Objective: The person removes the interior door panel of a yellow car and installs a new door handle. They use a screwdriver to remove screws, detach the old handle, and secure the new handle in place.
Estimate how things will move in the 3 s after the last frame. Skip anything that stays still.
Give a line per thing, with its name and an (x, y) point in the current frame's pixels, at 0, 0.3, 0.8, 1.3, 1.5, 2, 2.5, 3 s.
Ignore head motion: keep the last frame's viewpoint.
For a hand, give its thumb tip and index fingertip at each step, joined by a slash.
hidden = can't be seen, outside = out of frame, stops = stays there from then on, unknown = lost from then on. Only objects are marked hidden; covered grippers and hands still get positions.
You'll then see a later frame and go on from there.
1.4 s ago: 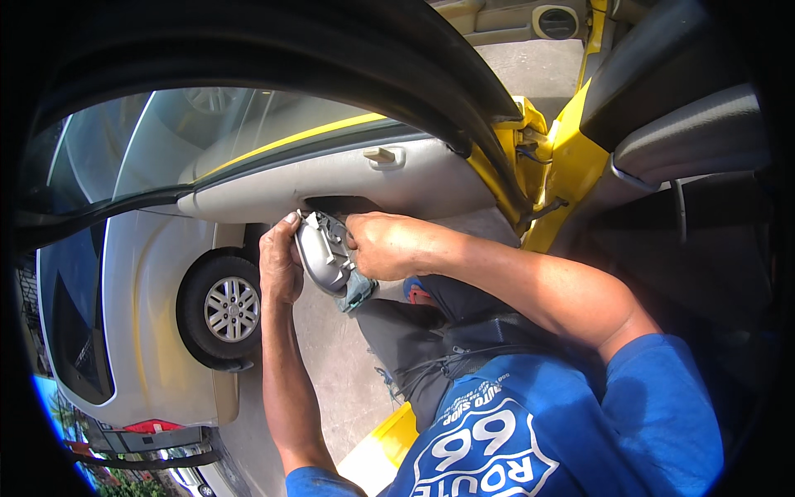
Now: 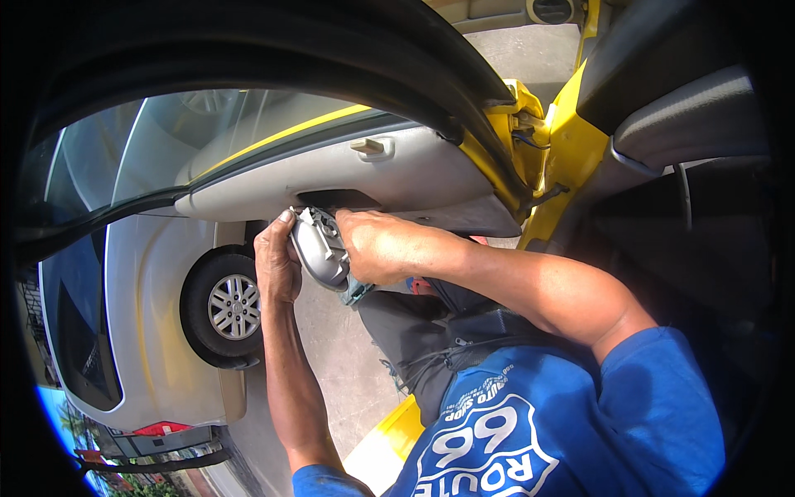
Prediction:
left hand: (287, 211)/(307, 217) (286, 218)/(303, 214) (279, 220)/(308, 222) (276, 225)/(308, 224) (275, 221)/(309, 232) (278, 226)/(311, 225) stops
right hand: (362, 260)/(352, 237) (359, 262)/(353, 240) (354, 265)/(349, 246) (359, 260)/(354, 252) (358, 257)/(357, 255) (361, 249)/(373, 247) (350, 243)/(369, 249) (364, 256)/(369, 246)

